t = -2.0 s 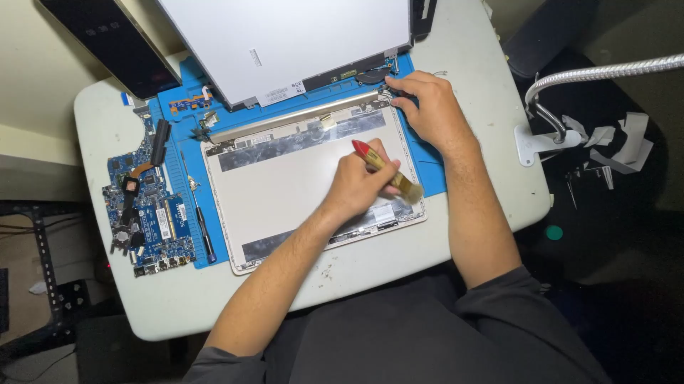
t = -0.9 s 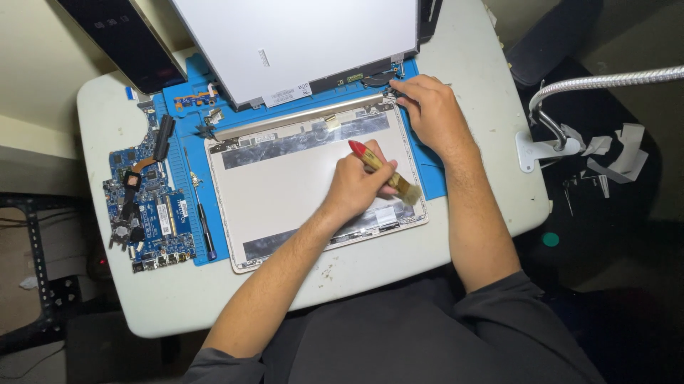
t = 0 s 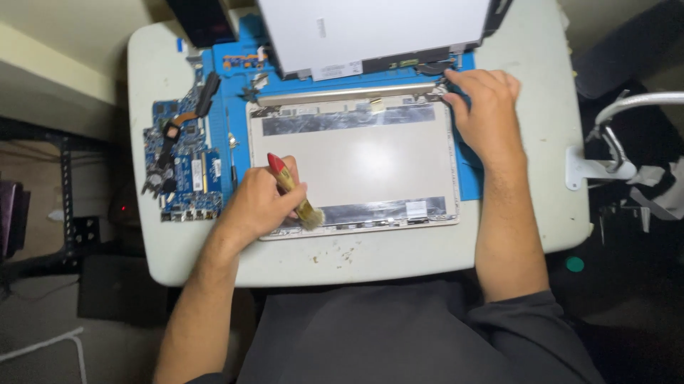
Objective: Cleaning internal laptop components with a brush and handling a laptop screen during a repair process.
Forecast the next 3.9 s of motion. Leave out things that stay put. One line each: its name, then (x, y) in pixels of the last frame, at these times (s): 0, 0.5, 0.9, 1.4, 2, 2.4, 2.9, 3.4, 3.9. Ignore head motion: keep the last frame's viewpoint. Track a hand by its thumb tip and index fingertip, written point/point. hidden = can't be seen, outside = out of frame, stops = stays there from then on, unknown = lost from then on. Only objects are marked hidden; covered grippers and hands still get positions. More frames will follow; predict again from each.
small paintbrush with red-tipped yellow handle: (294, 192) (242, 212) (220, 212) (203, 129) (202, 112) (199, 109) (197, 104) (204, 110) (210, 112)
left hand: (304, 186)/(292, 199) (254, 203)/(243, 214) (229, 201)/(222, 215) (207, 113)/(209, 126) (207, 100)/(207, 107) (198, 100)/(198, 106) (200, 94)/(194, 97) (205, 101)/(204, 106) (210, 101)/(208, 107)
right hand: (446, 95)/(445, 75) (360, 183)/(349, 144) (359, 184)/(347, 145) (359, 185)/(348, 148) stops

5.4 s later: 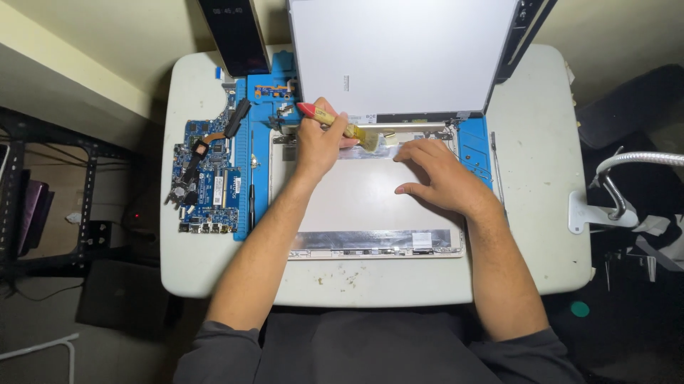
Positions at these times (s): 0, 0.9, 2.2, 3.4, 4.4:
small paintbrush with red-tipped yellow handle: (336, 124) (398, 120) (255, 150) (192, 222) (208, 229)
silver laptop screen back cover with hinges: (366, 191) (366, 191) (366, 187) (388, 198) (397, 193)
left hand: (344, 116)/(342, 118) (410, 111)/(403, 116) (265, 148)/(256, 142) (228, 201)/(171, 198) (250, 202)/(231, 190)
right hand: (395, 192)/(395, 159) (455, 145)/(457, 133) (480, 112)/(473, 114) (517, 204)/(549, 165) (521, 194)/(552, 179)

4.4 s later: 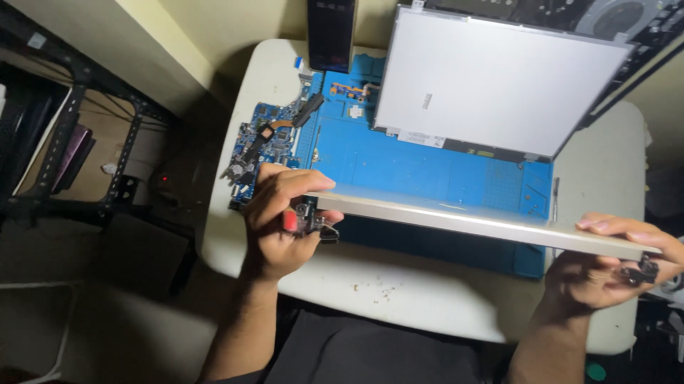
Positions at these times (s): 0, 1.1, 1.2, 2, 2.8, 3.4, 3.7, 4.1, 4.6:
small paintbrush with red-tipped yellow handle: (292, 221) (286, 214) (288, 213) (293, 169) (334, 188) (331, 183) (287, 166) (307, 159) (293, 144)
silver laptop screen back cover with hinges: (476, 224) (464, 217) (464, 217) (457, 181) (421, 229) (420, 222) stops
left hand: (334, 202)/(325, 187) (333, 201)/(318, 185) (333, 201)/(316, 184) (338, 149)/(318, 145) (354, 198)/(327, 177) (346, 187)/(324, 169) (282, 143)/(307, 155) (320, 145)/(313, 150) (298, 128)/(297, 140)
right hand: (607, 253)/(640, 245) (610, 252)/(624, 240) (609, 251)/(625, 240) (561, 204)/(610, 186) (495, 229)/(529, 216) (486, 229)/(522, 211) (440, 227)/(466, 189) (400, 233)/(409, 184) (399, 231)/(407, 184)

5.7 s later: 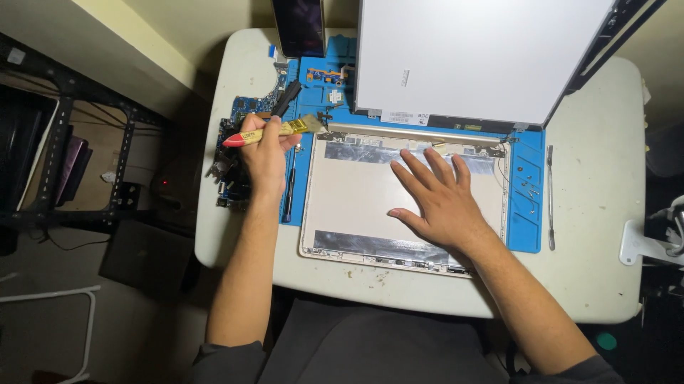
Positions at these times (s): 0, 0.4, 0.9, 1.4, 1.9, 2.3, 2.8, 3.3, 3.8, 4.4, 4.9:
small paintbrush with red-tipped yellow handle: (273, 132) (290, 144) (306, 154) (326, 163) (327, 166) (350, 190) (337, 217) (311, 245) (344, 229) (279, 210) (288, 185)
left hand: (275, 119)/(273, 129) (298, 132)/(295, 138) (317, 146)/(311, 148) (342, 157)/(332, 158) (342, 164)/(330, 154) (363, 191)/(352, 181) (360, 216)/(343, 206) (329, 239)/(312, 238) (361, 226)/(340, 225) (290, 203)/(282, 211) (301, 178)/(289, 182)
right hand: (389, 212)/(393, 165) (389, 211)/(393, 164) (390, 211)/(394, 164) (393, 208)/(394, 167) (402, 196)/(394, 166) stops

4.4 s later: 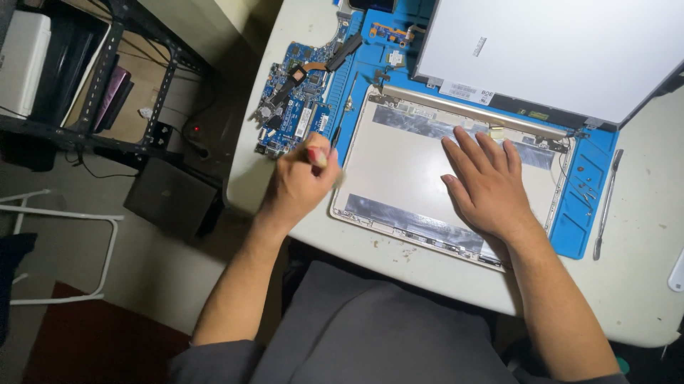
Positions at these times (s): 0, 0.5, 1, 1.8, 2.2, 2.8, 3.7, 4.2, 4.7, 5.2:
small paintbrush with red-tipped yellow handle: (322, 162) (335, 138) (340, 103) (349, 64) (342, 54) (342, 63) (345, 75) (343, 74) (350, 86) (353, 116)
left hand: (334, 157)/(325, 164) (349, 134)/(337, 135) (357, 93)/(339, 103) (364, 51)/(350, 59) (355, 35)/(338, 53) (354, 40)/(338, 61) (351, 64)/(347, 69) (351, 68)/(345, 68) (361, 80)/(349, 82) (359, 118)/(352, 119)

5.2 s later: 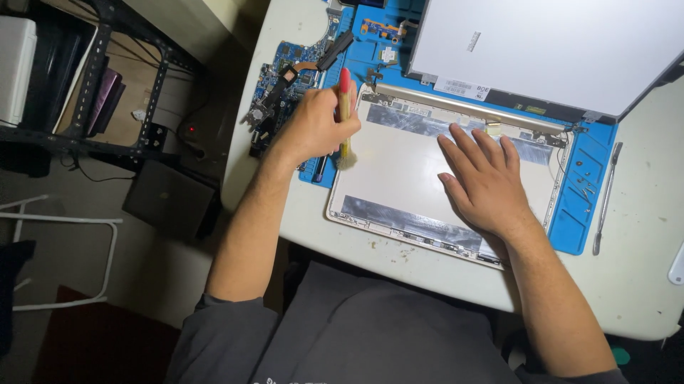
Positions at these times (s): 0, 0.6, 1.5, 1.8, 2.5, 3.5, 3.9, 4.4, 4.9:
small paintbrush with red-tipped yellow handle: (345, 117) (337, 146) (356, 189) (360, 131) (489, 147) (555, 158) (548, 187) (544, 213) (550, 243)
left hand: (351, 120)/(344, 120) (352, 154)/(342, 155) (374, 186)/(361, 189) (379, 131)/(377, 122) (504, 154)/(495, 153) (560, 167)/(562, 172) (549, 205)/(550, 201) (546, 225)/(538, 226) (563, 259)/(551, 255)
right hand: (443, 175)/(443, 140) (442, 174)/(443, 139) (442, 176)/(443, 139) (488, 166)/(491, 138) (560, 143)/(592, 113) (594, 132)/(591, 121) stops

